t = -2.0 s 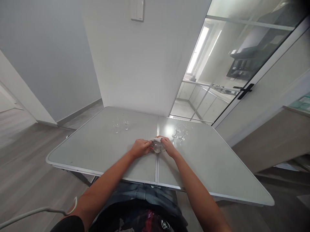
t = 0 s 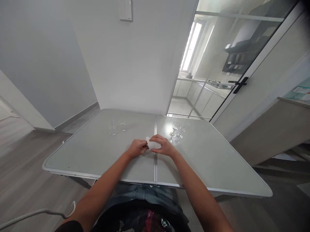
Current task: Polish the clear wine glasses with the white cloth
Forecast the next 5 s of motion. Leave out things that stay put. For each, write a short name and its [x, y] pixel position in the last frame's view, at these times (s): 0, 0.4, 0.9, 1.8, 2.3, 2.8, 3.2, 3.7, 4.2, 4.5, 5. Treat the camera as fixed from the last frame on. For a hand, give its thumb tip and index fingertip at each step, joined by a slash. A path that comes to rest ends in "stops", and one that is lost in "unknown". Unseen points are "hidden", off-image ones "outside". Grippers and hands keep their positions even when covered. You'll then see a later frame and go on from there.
white cloth: [153, 144] [159, 148] [160, 135] [170, 134] [165, 136] [161, 138] [162, 141] [161, 138] [160, 142] stops
clear wine glass: [152, 146] [155, 148] [156, 139] [151, 136] [154, 138] [154, 139] [155, 139] [155, 138] [154, 142] stops
left hand: [148, 146]/[146, 148] [151, 149]/[149, 148] [152, 142]/[147, 147] [150, 140]/[144, 145] [152, 142]/[146, 146] [152, 143]/[147, 146] stops
right hand: [152, 149]/[149, 142] [156, 139]/[156, 147] [163, 133]/[157, 133] [169, 131]/[168, 131] unknown

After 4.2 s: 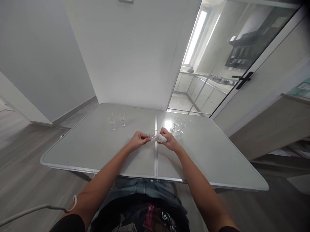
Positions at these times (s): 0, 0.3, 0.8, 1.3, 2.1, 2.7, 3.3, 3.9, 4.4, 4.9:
white cloth: [161, 138] [160, 138] [160, 138] [158, 138] [167, 129] [153, 140] [153, 140] [150, 140] [150, 141] [160, 141]
clear wine glass: [155, 137] [155, 136] [154, 137] [154, 135] [151, 131] [151, 131] [148, 131] [143, 134] [142, 136] [136, 135]
left hand: [152, 138]/[147, 144] [151, 138]/[148, 140] [150, 138]/[145, 144] [151, 138]/[148, 137] [149, 133]/[149, 139] [151, 137]/[150, 143] [152, 134]/[148, 126] [145, 134]/[142, 128] [144, 136]/[142, 129] [136, 135]/[134, 128]
right hand: [156, 141]/[160, 142] [156, 134]/[156, 137] [159, 139]/[161, 143] [161, 132]/[155, 137] [162, 129]/[161, 130] [151, 136]/[150, 136] [149, 139]/[150, 141] [148, 143]/[149, 144] [149, 144]/[149, 144] [161, 137]/[158, 136]

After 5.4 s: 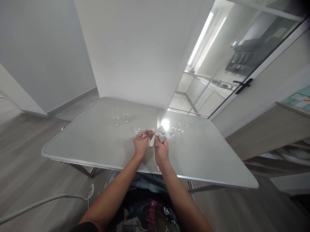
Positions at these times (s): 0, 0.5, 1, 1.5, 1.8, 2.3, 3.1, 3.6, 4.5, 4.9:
white cloth: [158, 136] [156, 140] [153, 134] [153, 133] [155, 131] [154, 128] [157, 125] [155, 123] [152, 128] [150, 127]
clear wine glass: [139, 134] [139, 134] [139, 133] [146, 127] [144, 126] [145, 124] [154, 125] [154, 126] [148, 121] [146, 122]
left hand: [153, 133]/[151, 132] [153, 132]/[152, 132] [153, 132]/[151, 132] [154, 126]/[153, 125] [153, 127]/[152, 126] [154, 128]/[152, 127] [157, 134]/[155, 138] [155, 135]/[155, 135] [151, 128]/[150, 131] [149, 122]/[149, 121]
right hand: [156, 136]/[156, 133] [157, 137]/[157, 133] [158, 132]/[154, 130] [158, 124]/[155, 126] [160, 125]/[156, 126] [155, 128]/[154, 124] [154, 125]/[155, 118] [152, 124]/[160, 115] [150, 129]/[147, 123] [151, 130]/[150, 123]

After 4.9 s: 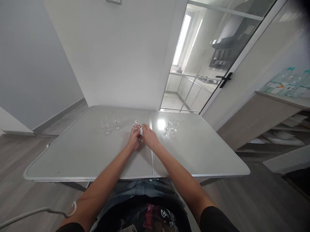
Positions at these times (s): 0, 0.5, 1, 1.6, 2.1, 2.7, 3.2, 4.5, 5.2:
white cloth: [141, 131] [147, 139] [144, 138] [144, 137] [151, 136] [147, 136] [192, 129] [184, 131] [185, 136]
clear wine glass: [137, 127] [140, 132] [137, 131] [134, 127] [136, 128] [147, 131] [195, 125] [186, 127] [182, 126]
left hand: [139, 127]/[140, 125] [142, 129]/[145, 129] [140, 128]/[142, 127] [136, 127]/[136, 124] [140, 127]/[137, 124] [152, 138]/[147, 127] [150, 135]/[150, 141] [151, 137]/[150, 142] [105, 130]/[97, 130]
right hand: [143, 134]/[141, 127] [141, 138]/[143, 141] [139, 135]/[140, 139] [145, 130]/[142, 133] [148, 133]/[150, 135] [145, 137]/[145, 137] [189, 128]/[188, 130] [182, 129]/[182, 130] [181, 132]/[183, 132]

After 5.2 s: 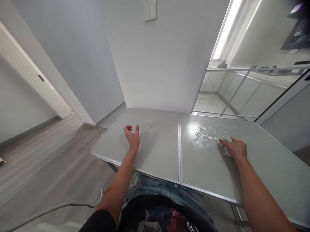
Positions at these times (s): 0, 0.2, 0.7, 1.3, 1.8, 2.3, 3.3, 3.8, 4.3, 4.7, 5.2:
white cloth: [227, 146] [228, 145] [215, 143] [177, 140] [173, 135] [171, 137] [176, 142] [185, 136] [181, 138] stops
clear wine glass: [137, 126] [138, 125] [138, 124] [163, 131] [157, 130] [157, 130] [161, 128] [171, 134] [173, 137] [175, 136] [177, 138]
left hand: [138, 127]/[132, 126] [143, 127]/[135, 125] [147, 124]/[142, 124] [172, 131]/[169, 131] [165, 127]/[163, 129] [166, 128]/[164, 129] [166, 131]/[163, 128] [174, 138]/[170, 130] [176, 142]/[173, 135] [177, 142]/[173, 135] [177, 142]/[176, 135]
right hand: [220, 141]/[225, 141] [222, 142]/[225, 142] [221, 136]/[219, 136] [182, 132]/[182, 134] [180, 135]/[180, 127] [179, 135]/[177, 135] [180, 137]/[178, 139] [187, 134]/[187, 132] [182, 134]/[180, 125] [185, 134]/[184, 123] [185, 133]/[183, 125]

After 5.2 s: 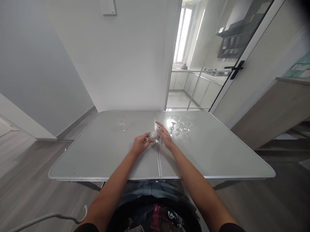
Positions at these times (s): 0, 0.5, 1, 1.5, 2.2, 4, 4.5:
right hand: [159, 130]/[156, 123] [158, 131]/[154, 124] [158, 131]/[154, 126] [159, 131]/[155, 125] [159, 132]/[155, 129] [160, 131]/[156, 127] [163, 127]/[156, 126]

